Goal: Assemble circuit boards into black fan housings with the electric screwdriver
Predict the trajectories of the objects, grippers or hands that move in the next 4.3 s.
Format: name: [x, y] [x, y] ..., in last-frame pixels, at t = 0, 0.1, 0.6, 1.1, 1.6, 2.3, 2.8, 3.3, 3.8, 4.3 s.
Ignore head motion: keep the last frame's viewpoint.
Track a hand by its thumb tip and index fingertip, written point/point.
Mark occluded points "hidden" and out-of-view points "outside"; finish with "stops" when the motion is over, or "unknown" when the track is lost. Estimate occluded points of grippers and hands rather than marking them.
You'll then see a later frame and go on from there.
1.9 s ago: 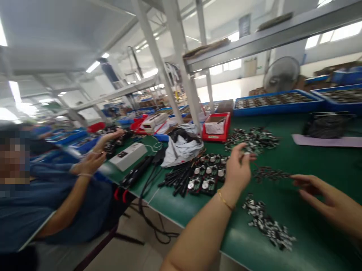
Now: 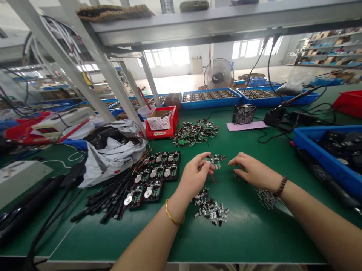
small green circuit board with red wire: [210, 160] [207, 158] [208, 158] [217, 164] [220, 167] [222, 170] [222, 172] [198, 151] [203, 155] [204, 156]
left hand: [211, 163]/[212, 154] [208, 160]/[209, 152] [209, 162]/[210, 152] [214, 167]/[217, 156] [217, 170]/[220, 159] [218, 172]/[223, 162] [218, 173]/[223, 163] [197, 153]/[197, 145] [201, 156]/[202, 147] [202, 158]/[204, 148]
right hand: [234, 169]/[228, 167] [237, 174]/[231, 172] [233, 177]/[232, 177] [229, 166]/[231, 164] [229, 163]/[233, 166] [228, 166]/[232, 169] [226, 168]/[231, 170] [219, 175]/[212, 165] [212, 174]/[208, 175] [222, 183]/[218, 183]

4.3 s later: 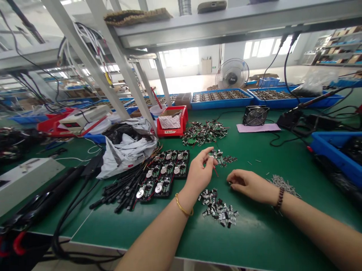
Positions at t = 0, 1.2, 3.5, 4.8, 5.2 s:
small green circuit board with red wire: [214, 156] [227, 166] [222, 158] [269, 225] [272, 230]
left hand: [212, 157]/[214, 148] [228, 168]/[227, 160] [223, 162]/[223, 150] [264, 250]/[257, 199] [260, 251]/[267, 228]
right hand: [231, 185]/[227, 184] [235, 169]/[227, 165] unknown

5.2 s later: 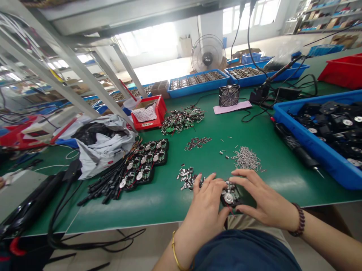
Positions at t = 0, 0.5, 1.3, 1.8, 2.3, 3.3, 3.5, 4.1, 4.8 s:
small green circuit board with red wire: [232, 190] [218, 188] [179, 176] [158, 170] stops
black fan housing with silver disc: [230, 195] [215, 190] [156, 173] stops
small green circuit board with red wire: hidden hidden hidden hidden hidden [201, 173] [202, 175] [183, 142] [186, 143]
left hand: [225, 207]/[229, 189] [208, 202]/[211, 184] [150, 184]/[154, 166] [179, 124]/[175, 117] unknown
right hand: [237, 203]/[230, 184] [248, 199]/[239, 189] [245, 183]/[235, 171] [227, 127]/[225, 124] [226, 133]/[222, 128] [215, 154]/[209, 149] [214, 155]/[209, 150] [229, 146]/[226, 146] [219, 164]/[213, 161]

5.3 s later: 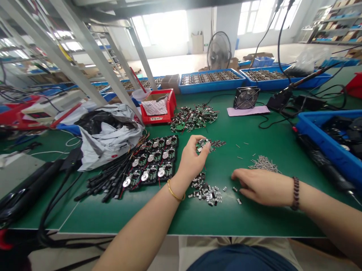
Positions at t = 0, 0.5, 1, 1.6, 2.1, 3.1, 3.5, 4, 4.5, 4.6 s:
small green circuit board with red wire: [202, 145] [195, 140] [201, 139] [215, 150] [216, 151] [203, 142] [203, 142] [208, 145] [214, 147] [214, 147]
left hand: [208, 144]/[205, 141] [197, 138]/[196, 135] [201, 140]/[199, 131] [215, 153]/[218, 146] [217, 153]/[219, 147] [201, 139]/[202, 135] [201, 140]/[202, 134] [207, 148]/[209, 138] [213, 152]/[216, 140] [214, 151]/[215, 140]
right hand: [241, 189]/[233, 182] [220, 191]/[213, 181] [214, 152]/[215, 150] [226, 148]/[223, 146] [223, 151]/[221, 150] [215, 153]/[213, 154] [217, 154]/[214, 154] [220, 152]/[221, 152] [220, 149]/[218, 148] [219, 150]/[217, 149]

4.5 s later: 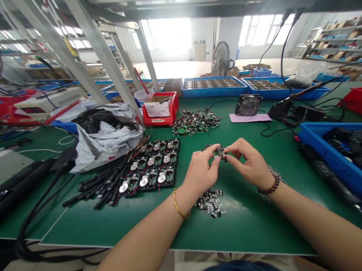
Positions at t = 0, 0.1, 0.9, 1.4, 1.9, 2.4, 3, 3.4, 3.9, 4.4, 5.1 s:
small green circuit board with red wire: [219, 153] [219, 153] [214, 151] [212, 151] [211, 149] [213, 151] [207, 171] [222, 210] [253, 238] [261, 228] [259, 228]
black fan housing with silver disc: hidden hidden hidden hidden hidden [329, 152] [346, 157] [239, 214] [262, 235] [255, 228] [256, 230]
left hand: [218, 158]/[221, 146] [219, 157]/[220, 146] [216, 151]/[215, 146] [216, 149]/[212, 143] [214, 150]/[213, 143] [216, 154]/[214, 143] [208, 176]/[205, 161] [227, 223]/[216, 202] [274, 253]/[252, 228] [249, 245]/[247, 202] [252, 250]/[257, 226]
right hand: [226, 155]/[224, 154] [225, 156]/[223, 155] [302, 155]/[295, 142] [347, 153]/[357, 153] [358, 149]/outside [327, 157]/[320, 158] [339, 159]/[337, 158] [247, 217]/[241, 217] [280, 270]/[264, 241] [282, 243]/[269, 223] [285, 254]/[268, 235]

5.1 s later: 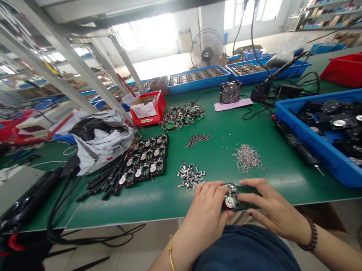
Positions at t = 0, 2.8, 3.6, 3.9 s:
small green circuit board with red wire: [234, 196] [173, 136] hidden hidden
black fan housing with silver disc: [231, 198] [171, 137] hidden hidden
small green circuit board with red wire: hidden [164, 110] [181, 126] [183, 128]
left hand: [228, 213]/[230, 194] [167, 99]/[165, 99] [180, 131]/[182, 120] [183, 132]/[182, 122]

